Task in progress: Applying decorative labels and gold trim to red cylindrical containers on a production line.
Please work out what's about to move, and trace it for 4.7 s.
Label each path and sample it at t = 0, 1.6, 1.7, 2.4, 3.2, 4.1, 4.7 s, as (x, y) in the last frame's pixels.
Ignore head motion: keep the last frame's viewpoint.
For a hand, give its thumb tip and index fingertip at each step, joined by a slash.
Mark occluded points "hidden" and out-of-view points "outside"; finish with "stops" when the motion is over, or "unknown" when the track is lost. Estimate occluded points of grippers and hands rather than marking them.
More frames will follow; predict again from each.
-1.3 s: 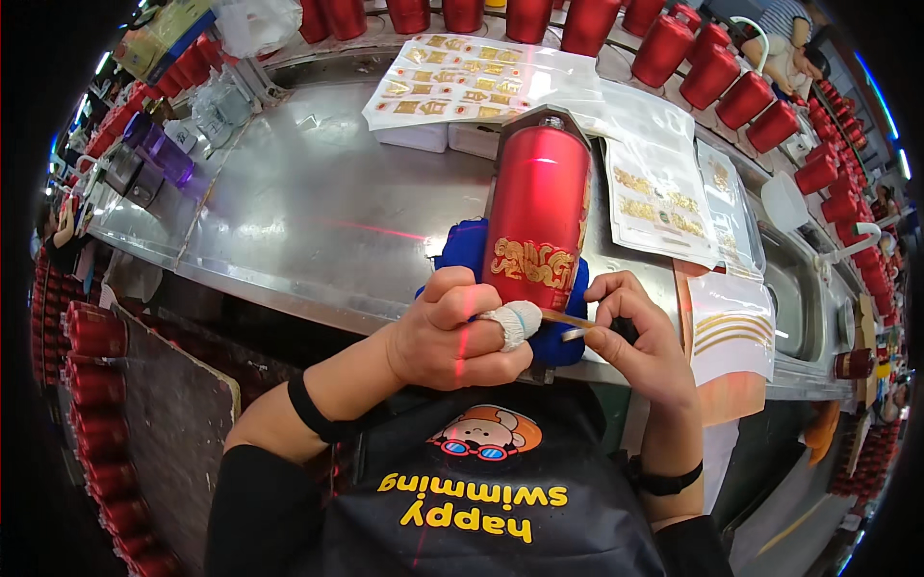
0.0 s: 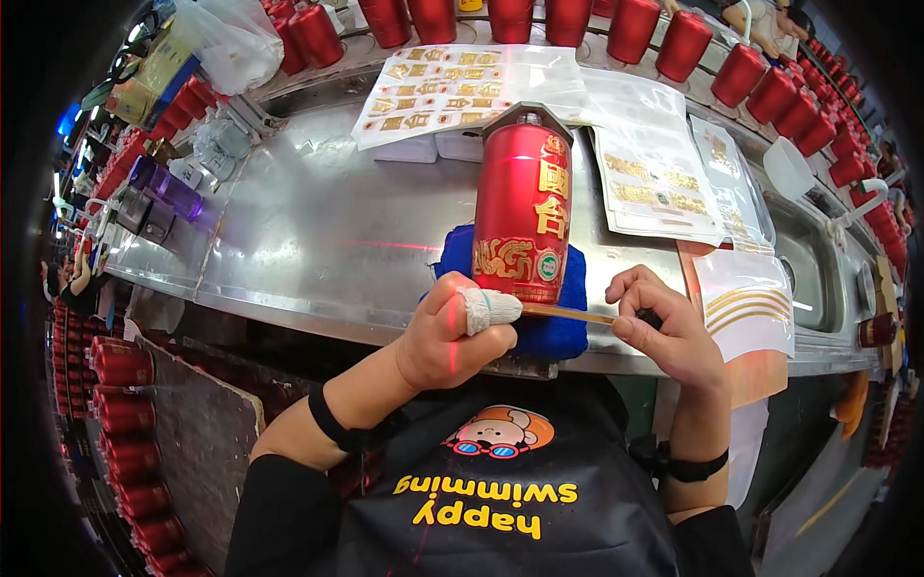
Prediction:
dark green scraper: (648, 319) (638, 315) (638, 315) (638, 314) (622, 309) (611, 308) (606, 309)
right hand: (613, 331)/(631, 333) (604, 322)/(623, 328) (603, 322)/(622, 328) (602, 322)/(623, 327) (586, 317)/(605, 323) (574, 312)/(592, 314) (566, 312)/(586, 314)

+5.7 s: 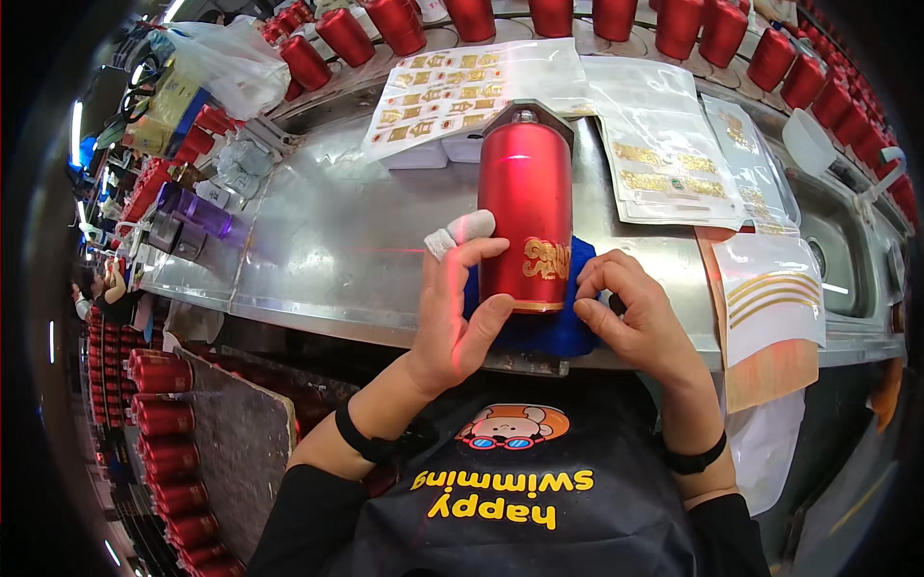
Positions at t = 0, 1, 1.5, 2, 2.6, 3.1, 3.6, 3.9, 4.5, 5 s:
red bottle: (524, 211) (531, 206) (525, 209) (527, 207) (513, 233) (513, 243) (527, 217) stops
gold trim strip: (534, 307) (528, 308) (511, 303) (522, 303) (518, 329) (514, 340) (524, 305) stops
dark green scraper: (615, 303) (572, 295) (577, 298) (577, 302) hidden hidden (724, 168) (719, 192) (703, 179) (688, 168)
square gold seal decal: hidden hidden hidden hidden hidden hidden (671, 181) (669, 171) (624, 138) (622, 164)
left hand: (521, 305)/(498, 245) (514, 306)/(507, 237) (521, 303)/(477, 220) (529, 304)/(486, 221) (500, 313)/(472, 247) (501, 322)/(471, 254) (617, 174)/(619, 129) (640, 157)/(627, 153) (594, 146)/(581, 154) (589, 173)/(582, 168)
right hand: (581, 310)/(588, 299) (571, 271)/(574, 259) (577, 275)/(579, 262) (576, 280)/(576, 266) (773, 200)/(760, 189) (782, 164)/(788, 166) (687, 177)/(693, 166) (680, 198)/(686, 192) (740, 183)/(753, 186) (656, 170)/(655, 158)

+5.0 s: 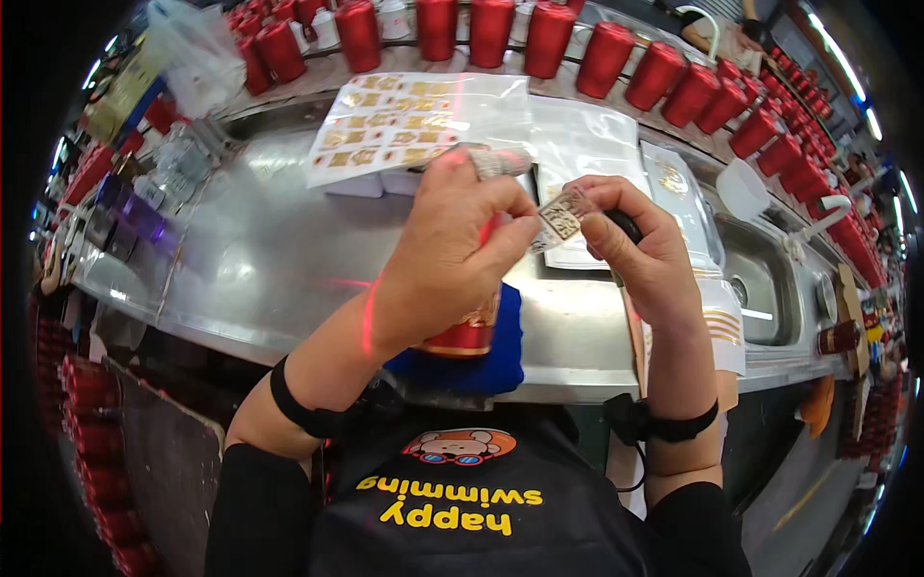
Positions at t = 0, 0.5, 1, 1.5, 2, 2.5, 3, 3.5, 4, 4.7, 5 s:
dark green scraper: (622, 226) (592, 224) (559, 223) (525, 222) (519, 213) (527, 227) stops
square gold seal decal: (559, 221) (617, 174) (599, 165) (468, 248) (473, 244) (473, 251) (470, 247) stops
left hand: (527, 230)/(520, 223) (457, 353)/(411, 258) (465, 353)/(413, 251) (462, 350)/(421, 246) (478, 250)/(422, 184) (462, 224)/(430, 180) (465, 235)/(427, 183) (463, 219)/(431, 177) (461, 238)/(428, 178) (405, 209)/(429, 192) (453, 225)/(431, 185)
right hand: (590, 227)/(591, 214) (621, 165)/(630, 170) (606, 159)/(617, 161) (482, 231)/(497, 223) (482, 224)/(498, 217) (486, 229)/(511, 223) (480, 240)/(511, 225) (476, 239)/(510, 223) (475, 244)/(510, 223) (490, 230)/(511, 224) (480, 237)/(512, 223)

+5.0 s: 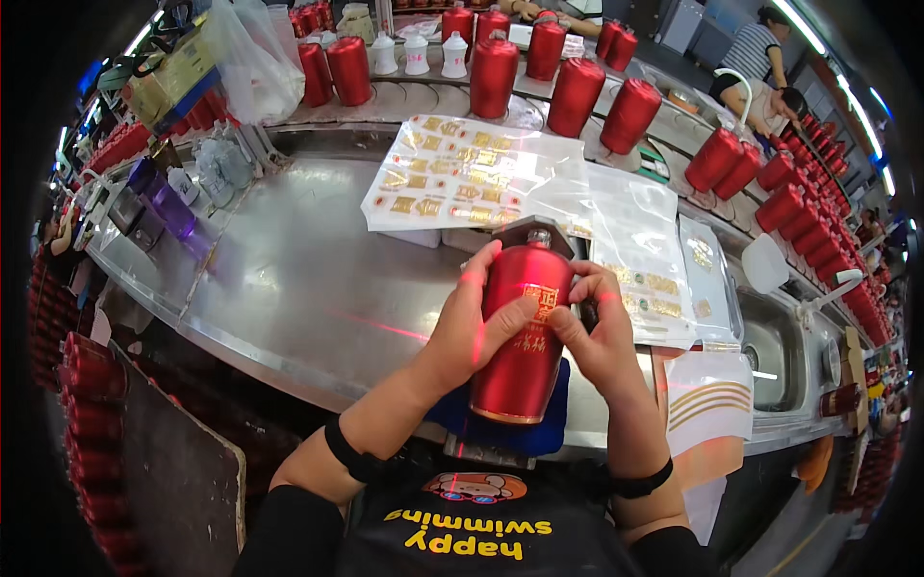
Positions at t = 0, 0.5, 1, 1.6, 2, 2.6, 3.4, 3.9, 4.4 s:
red bottle: (521, 330) (521, 331) (517, 329) (515, 328) (513, 325) (509, 323) (500, 322) (488, 342) (163, 530)
gold trim strip: (505, 417) (504, 416) (501, 414) (498, 414) (496, 410) (495, 409) (483, 411) hidden hidden
dark green scraper: (586, 312) (595, 301) (585, 295) (580, 294) (603, 288) (539, 273) hidden hidden hidden
square gold seal decal: (536, 316) (533, 316) (530, 313) (527, 312) (532, 307) (523, 306) (510, 313) (501, 334) (166, 524)
left hand: (525, 299)/(498, 250) (530, 297)/(499, 245) (518, 273)/(502, 245) (519, 277)/(505, 243) (544, 327)/(556, 270) (508, 413)/(457, 315) (486, 245)/(491, 230) (505, 239)/(510, 247) (118, 536)/(112, 518)
right hand: (547, 313)/(575, 301) (552, 300)/(578, 283) (551, 286)/(568, 282) (546, 287)/(567, 283) (592, 289)/(596, 263) (537, 295)/(531, 277) (641, 141)/(633, 129) (565, 69)/(579, 67) (418, 289)/(424, 273)

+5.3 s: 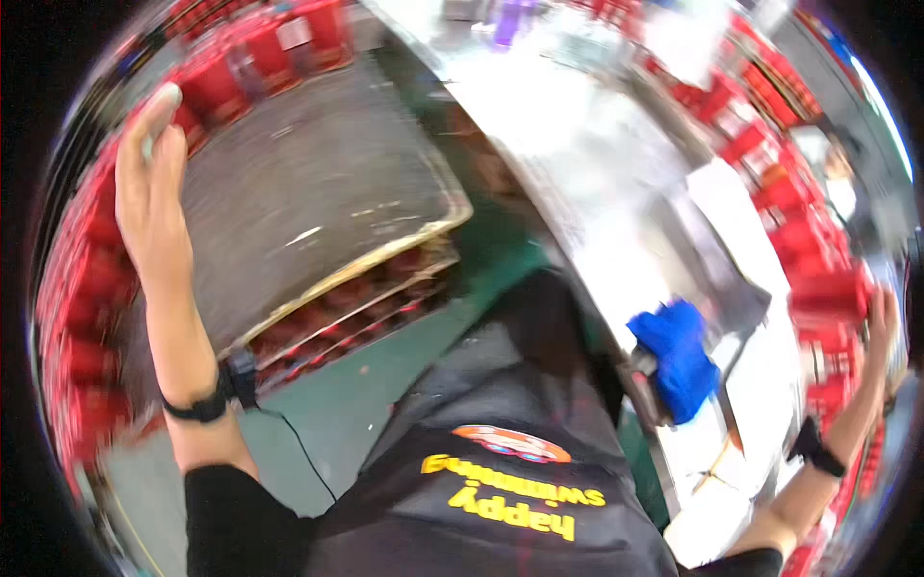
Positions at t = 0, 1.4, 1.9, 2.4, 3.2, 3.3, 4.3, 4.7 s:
red bottle: (829, 296) (711, 337) (743, 327) (743, 334) (722, 332) (723, 333) stops
dark green scraper: hidden hidden (790, 352) (814, 359) (799, 382) (801, 383) (795, 390) (797, 374)
gold two-character decal with red emblem: hidden (749, 319) (790, 301) (790, 346) (787, 364) (788, 365) (778, 362) (779, 345)
left hand: (182, 149)/(171, 118) (676, 372)/(726, 311) (767, 303)/(767, 301) (774, 327)/(783, 317) (670, 377)/(716, 297) (670, 376)/(718, 297) (672, 376)/(714, 301) (677, 380)/(727, 299)
right hand: (876, 285)/(870, 282) (758, 321)/(756, 329) (807, 325)/(799, 320) (803, 343)/(809, 344) (793, 370)/(796, 373) (795, 370)/(797, 374) (787, 365)/(786, 374) (785, 347)/(786, 352)

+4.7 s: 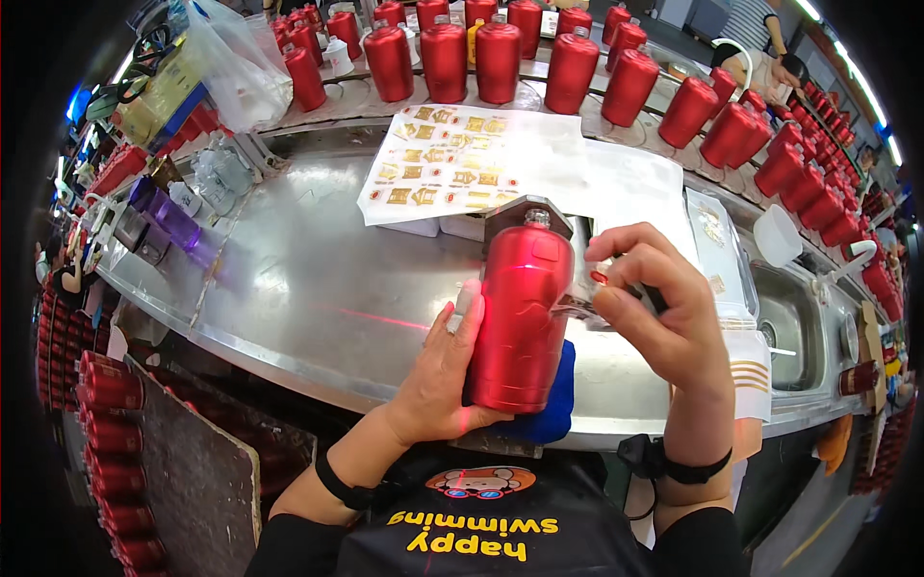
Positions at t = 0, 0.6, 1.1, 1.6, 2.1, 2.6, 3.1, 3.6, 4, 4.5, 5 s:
dark green scraper: (651, 297) (587, 268) (584, 267) (583, 265) (581, 264) (582, 319) (577, 327) stops
gold two-character decal with red emblem: (580, 296) (537, 297) stops
left hand: (518, 415)/(481, 292) (529, 326)/(486, 250) (526, 326)/(488, 251) (523, 319)/(487, 249) (522, 321)/(488, 253) (516, 315)/(488, 252) (515, 270)/(494, 224) (533, 249)/(519, 225) (526, 236)/(523, 225) (527, 232)/(527, 225) (522, 301)/(491, 229)
right hand: (590, 293)/(605, 286) (547, 268)/(560, 264) (543, 267)/(559, 261) (542, 264)/(558, 260) (542, 263)/(557, 258) (550, 332)/(577, 265) (537, 335)/(572, 266) stops

